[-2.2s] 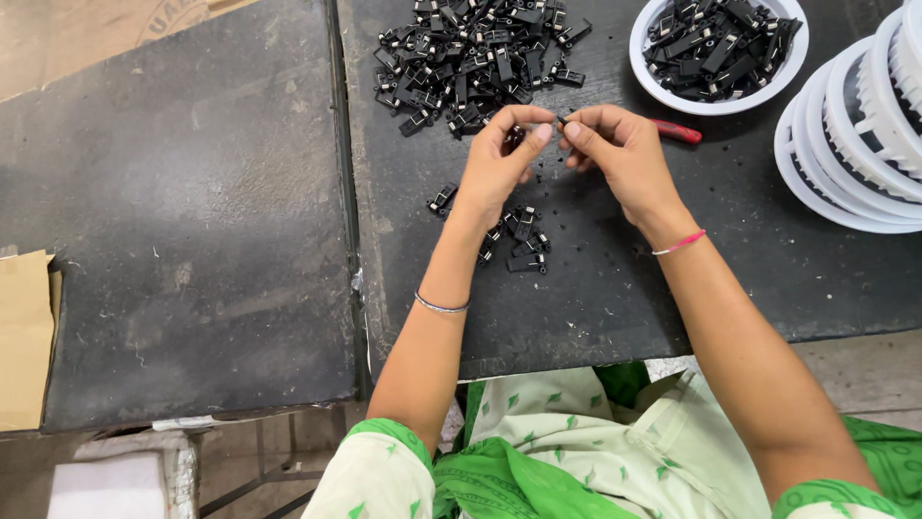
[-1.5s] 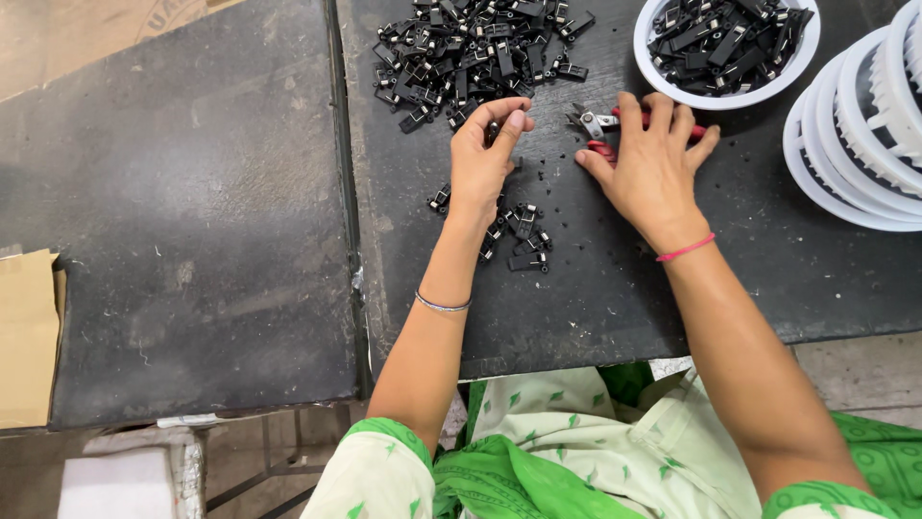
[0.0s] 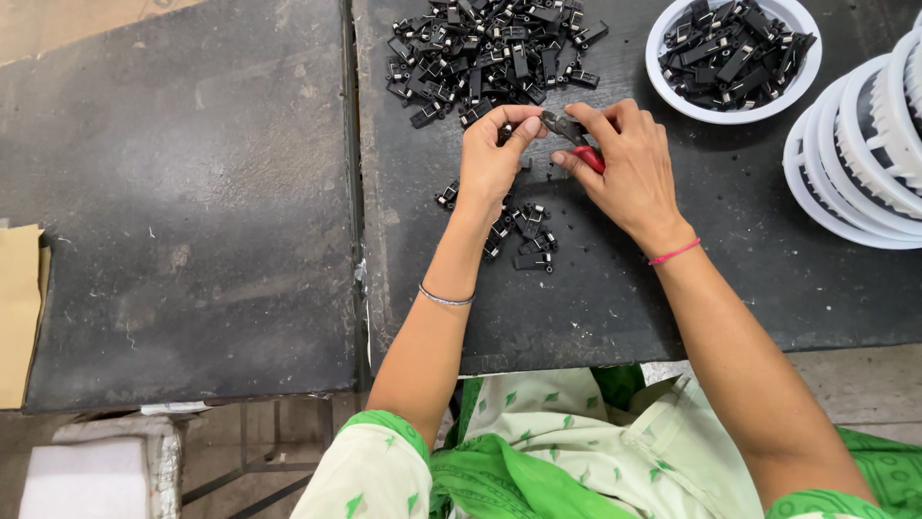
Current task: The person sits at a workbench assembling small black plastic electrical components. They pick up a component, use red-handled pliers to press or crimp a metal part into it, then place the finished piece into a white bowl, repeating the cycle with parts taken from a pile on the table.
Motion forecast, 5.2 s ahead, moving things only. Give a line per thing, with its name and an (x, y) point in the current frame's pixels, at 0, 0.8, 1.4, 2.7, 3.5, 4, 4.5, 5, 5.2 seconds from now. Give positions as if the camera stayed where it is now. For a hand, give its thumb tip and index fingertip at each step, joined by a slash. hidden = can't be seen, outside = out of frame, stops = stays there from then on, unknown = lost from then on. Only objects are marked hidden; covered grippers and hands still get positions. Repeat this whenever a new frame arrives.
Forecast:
red-handled pliers: (582, 146) (582, 147) (601, 143) (617, 144) stops
black plastic component: (507, 133) (509, 132) (506, 133) (541, 139) (560, 150) (556, 154) (554, 150) stops
thin metal wire: hidden hidden hidden (553, 131) (559, 133) (566, 136) (566, 134) (620, 117) (642, 109)
left hand: (535, 120)/(541, 114) (540, 122)/(544, 115) (537, 123)/(542, 114) (540, 133)/(545, 111) (556, 139)/(564, 127) (556, 143)/(562, 133) (556, 139)/(561, 126) (552, 143)/(559, 129) (548, 141)/(556, 127)
right hand: (555, 159)/(573, 109) (558, 162)/(574, 128) (571, 156)/(601, 111) (592, 124)/(594, 119) (577, 137)/(591, 122) (576, 141)/(601, 138) (579, 136)/(599, 123) (573, 139)/(602, 124) (572, 145)/(583, 127)

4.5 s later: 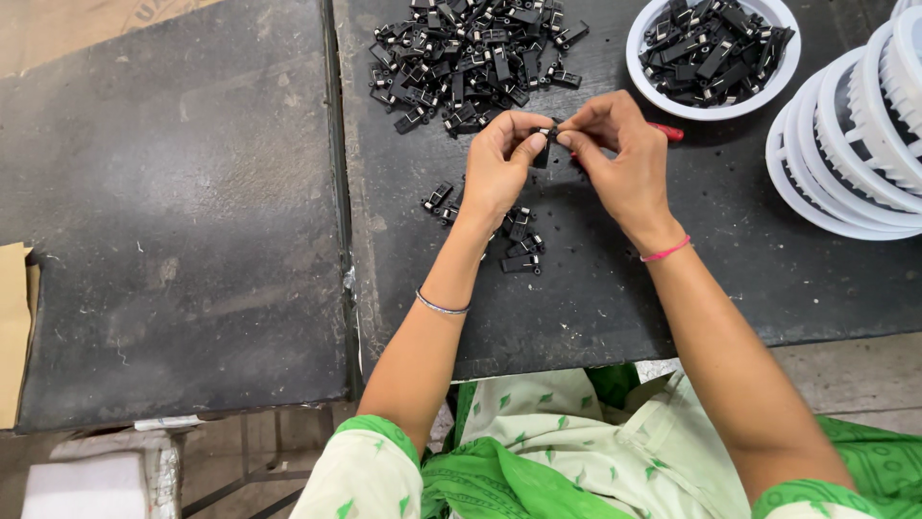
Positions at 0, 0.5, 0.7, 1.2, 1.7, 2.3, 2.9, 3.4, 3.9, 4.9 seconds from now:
black plastic component: hidden hidden hidden hidden (495, 137) (474, 134) (510, 137) (527, 136) (546, 135) (559, 137)
thin metal wire: (553, 133) (606, 113) (628, 105) (684, 84) (622, 103) (554, 132) (534, 132) (572, 129) (573, 125) hidden
left hand: (544, 137)/(547, 124) (540, 141)/(546, 128) (536, 140)/(543, 126) (498, 113)/(491, 89) (480, 120)/(489, 103) (453, 126)/(463, 110) (496, 137)/(514, 107) (522, 135)/(518, 117) (545, 131)/(544, 107) (547, 133)/(562, 110)
right hand: (566, 134)/(585, 120) (560, 137)/(588, 121) (559, 143)/(570, 125) (659, 80)/(665, 75) (618, 98)/(627, 94) (554, 130)/(559, 124) (541, 139)/(547, 127) (567, 129)/(567, 117) (567, 127)/(570, 112) (574, 127)/(561, 128)

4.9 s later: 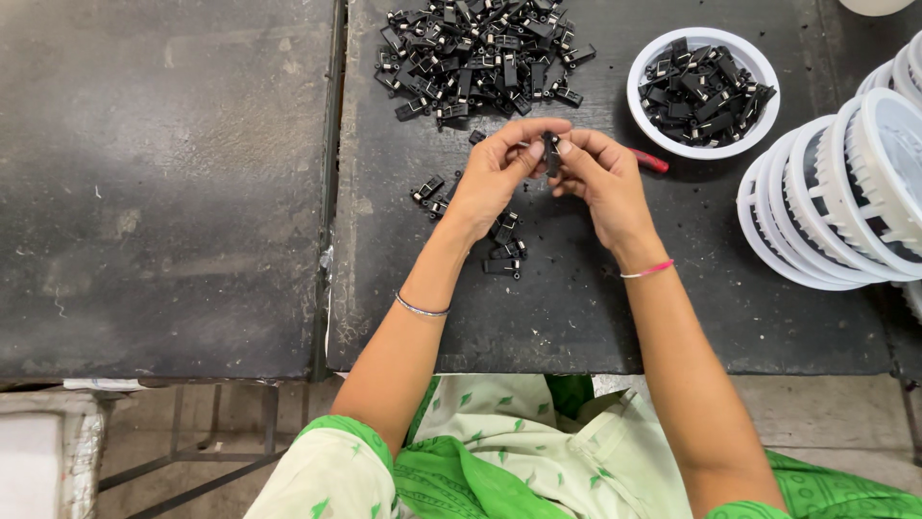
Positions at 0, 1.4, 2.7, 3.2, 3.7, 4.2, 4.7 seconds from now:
red-handled pliers: (612, 159) (612, 159) (612, 159) (587, 143) (561, 157) stops
black plastic component: (552, 153) (517, 158) (489, 147) (486, 145) (495, 140) stops
left hand: (541, 147)/(558, 128) (510, 145)/(516, 140) (525, 129)/(528, 121) stops
right hand: (567, 146)/(555, 145) (533, 159)/(537, 154) (559, 174)/(587, 136) (579, 150)/(596, 121) (536, 164)/(560, 131) (533, 167)/(558, 134) (530, 168)/(555, 139)

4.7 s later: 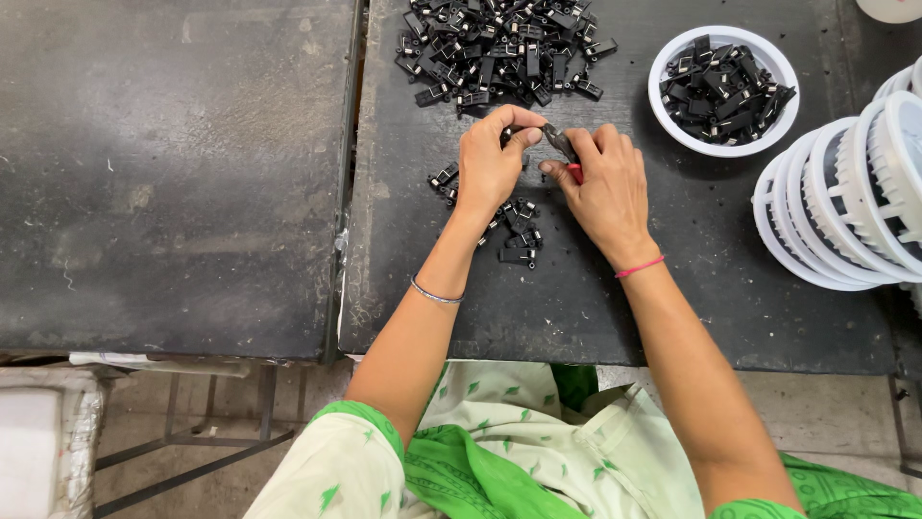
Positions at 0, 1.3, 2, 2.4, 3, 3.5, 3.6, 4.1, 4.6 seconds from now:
red-handled pliers: (571, 157) (600, 166) stops
black plastic component: (507, 136) (526, 151) (541, 156) (556, 159) (557, 158) (554, 152) (572, 139) hidden hidden
thin metal wire: hidden hidden (548, 141) (550, 141) (547, 140) (542, 144) (571, 140) (714, 120) (629, 130)
left hand: (534, 130)/(536, 121) (555, 152)/(553, 129) (541, 143)/(552, 127) (552, 143)/(559, 131) (554, 143)/(544, 123) (556, 142)/(544, 109) (554, 136)/(535, 92) (460, 97)/(455, 79) (511, 137)/(519, 112)
right hand: (542, 166)/(568, 139) (581, 143)/(583, 133) (578, 144)/(574, 128) (572, 147)/(580, 130) (573, 146)/(586, 132) (570, 147)/(594, 135) (603, 131)/(620, 127) (707, 111)/(723, 97) (628, 126)/(627, 119)

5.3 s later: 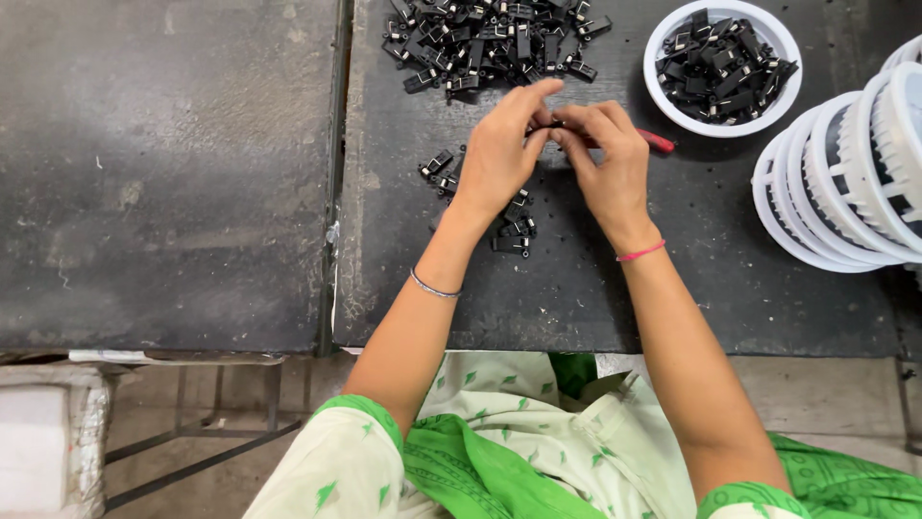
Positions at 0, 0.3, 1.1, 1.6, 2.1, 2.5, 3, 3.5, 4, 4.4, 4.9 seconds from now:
red-handled pliers: (598, 144) (598, 144) (598, 144) (598, 144) (598, 144) (587, 145) (582, 133) (572, 141) (570, 142) (574, 137) (590, 148)
black plastic component: (543, 128) (542, 126) (540, 137) (500, 109) (515, 129) (491, 125) (493, 124) (498, 125) (496, 126) (493, 124) (508, 135)
left hand: (547, 134)/(555, 83) (543, 112)/(541, 87) (547, 123)/(550, 114) (502, 88)/(506, 83) (554, 122)/(556, 111) (526, 102)/(531, 90) (527, 107)/(530, 97) (532, 110)/(538, 103) (532, 114)/(537, 107) (531, 110)/(535, 101) (547, 124)/(549, 113)
right hand: (558, 131)/(563, 112) (573, 126)/(569, 115) (558, 131)/(569, 102) (579, 117)/(604, 97) (564, 123)/(583, 106) (570, 163)/(596, 117) (557, 139)/(580, 104) (544, 148)/(569, 109) (542, 152)/(567, 121) (547, 146)/(575, 117) (561, 132)/(570, 118)

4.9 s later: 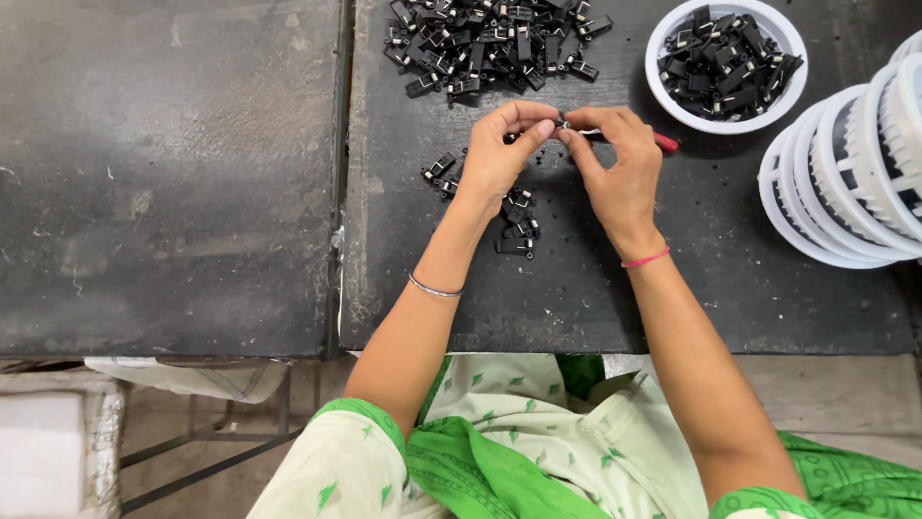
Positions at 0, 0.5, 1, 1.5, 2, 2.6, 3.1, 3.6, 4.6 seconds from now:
black plastic component: (511, 137) (527, 153) (556, 142) (552, 145) (552, 146) (549, 144) (569, 134) hidden hidden
thin metal wire: (576, 131) (527, 130) (532, 123) (538, 125) (537, 125) (542, 125) hidden hidden hidden
left hand: (550, 125)/(553, 115) (536, 132)/(540, 97) (549, 127)/(527, 85) (548, 125)/(533, 88) (550, 127)/(530, 92) (549, 123)/(524, 90) (555, 125)/(516, 62) (498, 97)/(475, 60) (524, 153)/(511, 128)
right hand: (564, 133)/(573, 119) (598, 114)/(604, 114) (582, 125)/(576, 116) (572, 129)/(578, 111) (567, 135)/(578, 115) (571, 135)/(583, 113) (598, 121)/(609, 105) (674, 96)/(705, 79) (669, 108)/(690, 78)

